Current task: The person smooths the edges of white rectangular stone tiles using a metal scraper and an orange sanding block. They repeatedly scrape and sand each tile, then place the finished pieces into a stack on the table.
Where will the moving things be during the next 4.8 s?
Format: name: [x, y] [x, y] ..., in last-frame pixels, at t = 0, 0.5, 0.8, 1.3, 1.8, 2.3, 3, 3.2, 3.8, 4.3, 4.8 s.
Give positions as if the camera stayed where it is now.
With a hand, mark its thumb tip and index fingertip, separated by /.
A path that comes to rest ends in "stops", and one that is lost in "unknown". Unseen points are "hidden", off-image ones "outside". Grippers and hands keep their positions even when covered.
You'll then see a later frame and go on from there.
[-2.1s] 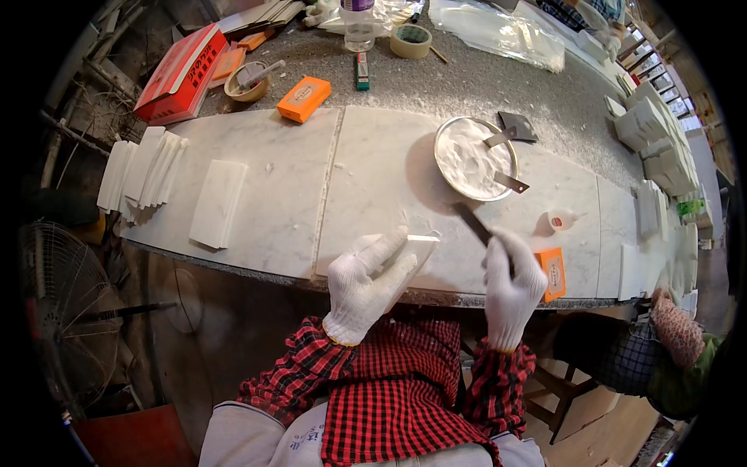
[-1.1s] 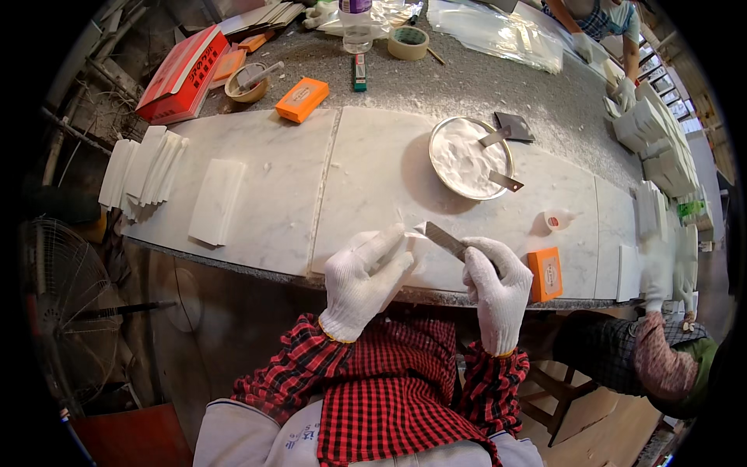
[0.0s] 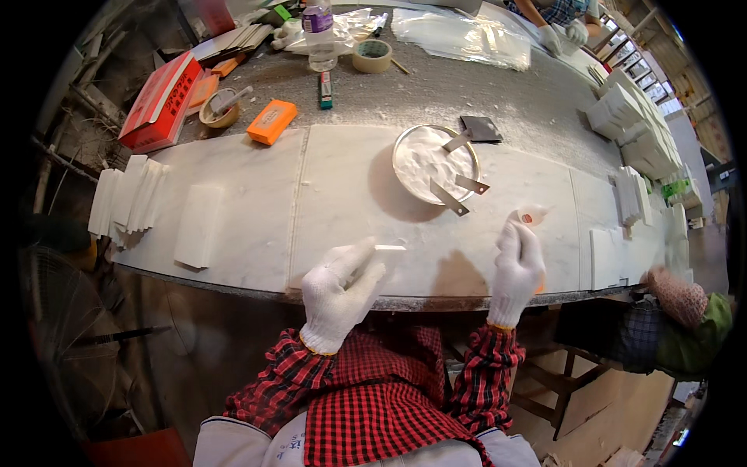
white rectangular stone tile: [384, 262] [387, 260] [391, 264] [386, 267] [382, 268] [383, 269] [385, 247] [389, 241] [384, 253] [399, 258] [405, 244]
small plastic glue bottle: [531, 216] [535, 220] [469, 286] [438, 288] [439, 284] [439, 283] [531, 207] stops
left hand: [377, 270]/[369, 243] [383, 270]/[375, 243] [382, 272]/[377, 244] [383, 272]/[373, 231] [385, 272]/[378, 232] [389, 272]/[381, 232] [382, 253]/[382, 211] [399, 248]/[394, 208] [381, 273]/[379, 244] [389, 262]/[390, 251] [395, 246]/[397, 237]
right hand: [509, 230]/[512, 223] [531, 219]/[535, 208] [472, 299]/[467, 293] [451, 290]/[437, 291] [450, 284]/[438, 286] [450, 283]/[438, 285] [534, 210]/[533, 205] [524, 203]/[526, 201] [511, 236]/[522, 214] [485, 220]/[502, 206] [468, 202]/[465, 194]

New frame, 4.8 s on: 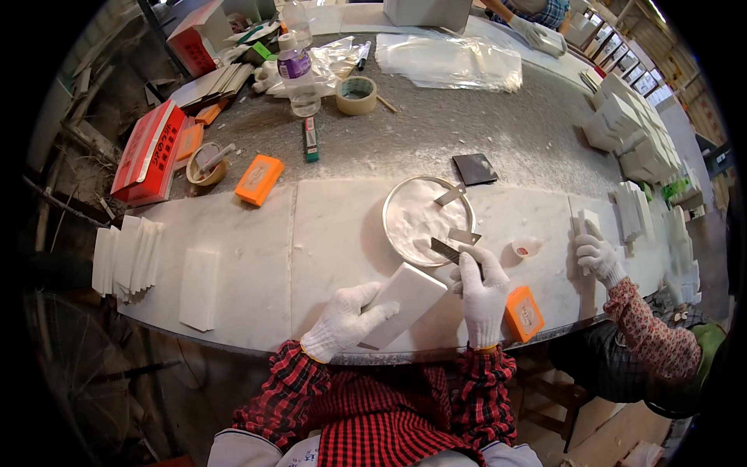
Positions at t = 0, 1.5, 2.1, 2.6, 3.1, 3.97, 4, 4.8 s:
white rectangular stone tile: [402, 304] [394, 253] [344, 317] [344, 317] [339, 315] [346, 324] [347, 325] [346, 333]
flat metal scraper blade: [448, 251] [470, 239] [401, 310] [358, 324] [374, 321] [374, 305] [374, 305] [430, 316]
left hand: [392, 308]/[394, 296] [372, 266]/[369, 261] [331, 322]/[331, 311] [324, 317]/[338, 308] [322, 316]/[333, 308] [340, 334]/[342, 318] [339, 334]/[342, 318] [347, 333]/[344, 322]
right hand: [464, 256]/[461, 246] [483, 249]/[486, 234] [434, 299]/[424, 290] [383, 304]/[375, 300] [392, 312]/[387, 307] [388, 323]/[375, 300] [387, 323]/[374, 301] [438, 336]/[429, 312]

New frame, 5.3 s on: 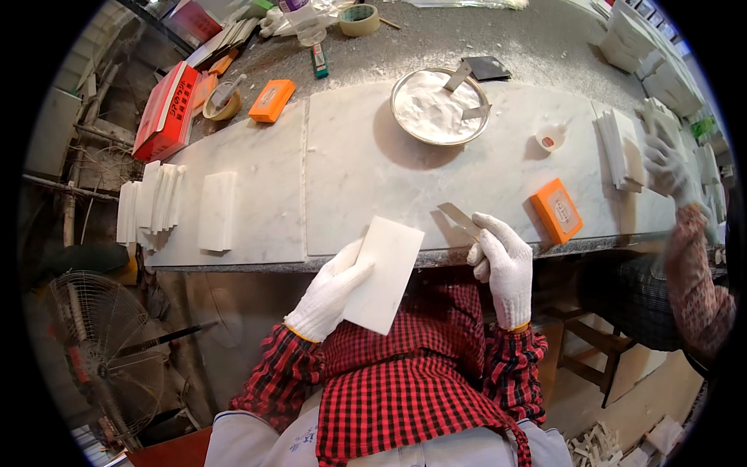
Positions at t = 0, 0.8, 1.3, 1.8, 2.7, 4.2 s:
white rectangular stone tile: [383, 274] [409, 252] [392, 220] [419, 180] [338, 259] [354, 222]
flat metal scraper blade: [461, 221] [438, 196] [459, 169] [485, 126] [464, 236] [396, 178]
left hand: [371, 261]/[376, 239] [409, 238]/[407, 192] [381, 204]/[377, 168] [409, 154]/[427, 153] [330, 247]/[325, 233] [358, 236]/[345, 191]
right hand: [485, 233]/[474, 217] [461, 195]/[446, 192] [491, 177]/[475, 166] [513, 155]/[503, 125] [480, 254]/[480, 248] [417, 189]/[417, 182]

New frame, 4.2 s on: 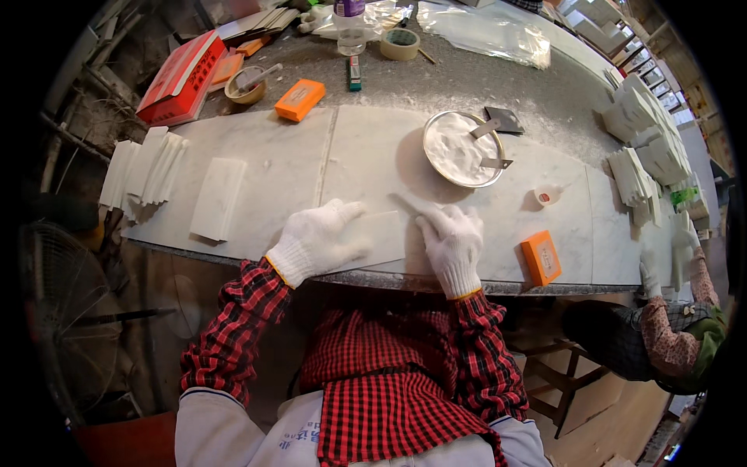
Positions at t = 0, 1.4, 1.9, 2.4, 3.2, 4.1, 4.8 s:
white rectangular stone tile: [364, 239] [370, 257] [374, 261] [375, 261] [371, 249] [354, 241] [365, 243]
flat metal scraper blade: [409, 205] [400, 239] [399, 243] [401, 245] [444, 267] [510, 283] [422, 269]
left hand: [365, 253]/[361, 208] [362, 280]/[388, 231] [363, 284]/[385, 235] [363, 282]/[390, 234] [372, 281]/[379, 210] [415, 352]/[419, 321] [368, 208]/[327, 174]
right hand: [425, 219]/[426, 213] [425, 237]/[417, 228] [432, 247]/[421, 234] [430, 255]/[418, 240] [450, 288]/[448, 275] [505, 306]/[503, 293] [420, 286]/[406, 277]

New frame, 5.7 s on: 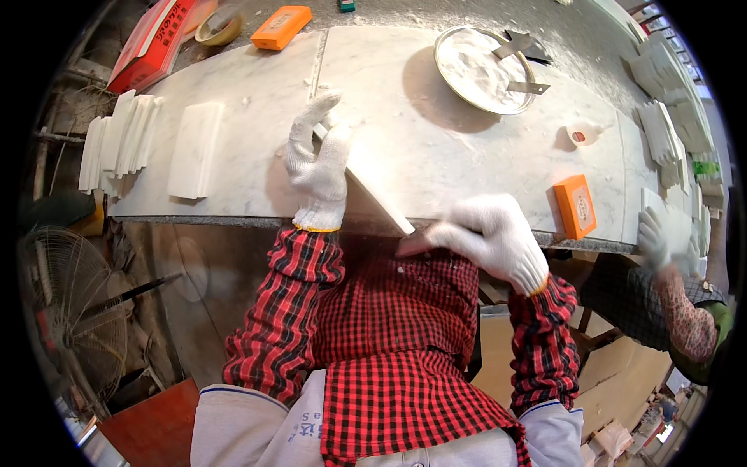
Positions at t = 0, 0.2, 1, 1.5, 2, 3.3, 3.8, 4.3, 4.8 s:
white rectangular stone tile: [364, 187] [366, 188] [375, 203] [376, 195] [371, 195] [364, 191] [373, 202] [356, 203] [360, 202]
flat metal scraper blade: [416, 244] [471, 244] [425, 183] [431, 180] [419, 181] [404, 190] [468, 219] [434, 253] [445, 251]
left hand: [345, 126]/[332, 93] [341, 126]/[327, 95] [388, 210]/[406, 192] [395, 201]/[406, 188] [380, 200]/[404, 186] [384, 199]/[398, 186] [379, 207]/[404, 183] [382, 221]/[403, 194] [387, 217]/[405, 199]
right hand: [432, 237]/[440, 235] [480, 238]/[473, 249] [427, 208]/[411, 179] [447, 207]/[430, 177] [434, 212]/[419, 181] [419, 215]/[407, 182] [471, 235]/[451, 224] [433, 262]/[432, 263] [425, 311]/[427, 249]

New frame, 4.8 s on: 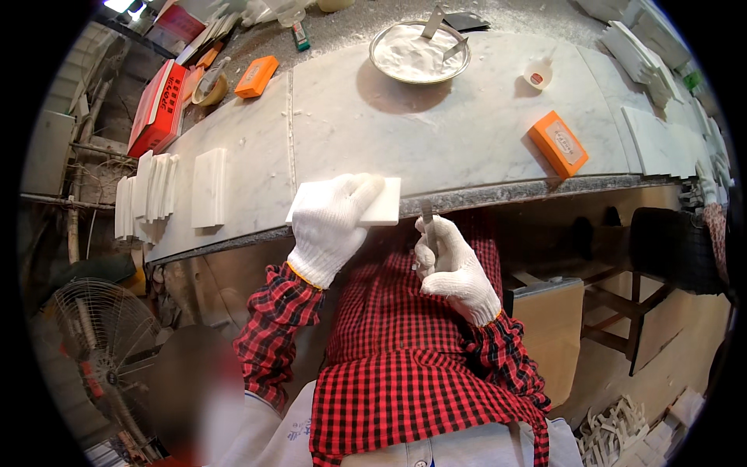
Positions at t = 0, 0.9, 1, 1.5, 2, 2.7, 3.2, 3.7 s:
white rectangular stone tile: [348, 201] [414, 219] [432, 227] [436, 243] [418, 256] [423, 264] [419, 251] [407, 229]
flat metal scraper blade: [428, 222] [493, 142] [509, 149] [499, 158] [472, 180] [441, 188] [497, 181] [474, 129]
left hand: [369, 204]/[377, 183] [432, 194]/[439, 190] [447, 197]/[452, 185] [450, 229]/[431, 178] [456, 245]/[429, 179] [456, 257]/[426, 185] [445, 274]/[428, 175] [414, 236]/[418, 162]
right hand: [419, 284]/[414, 226] [460, 168]/[466, 158] [474, 164]/[480, 161] [465, 176]/[474, 167] [494, 176]/[483, 193] [459, 197]/[456, 197] [501, 192]/[493, 207] [469, 162]/[476, 125]

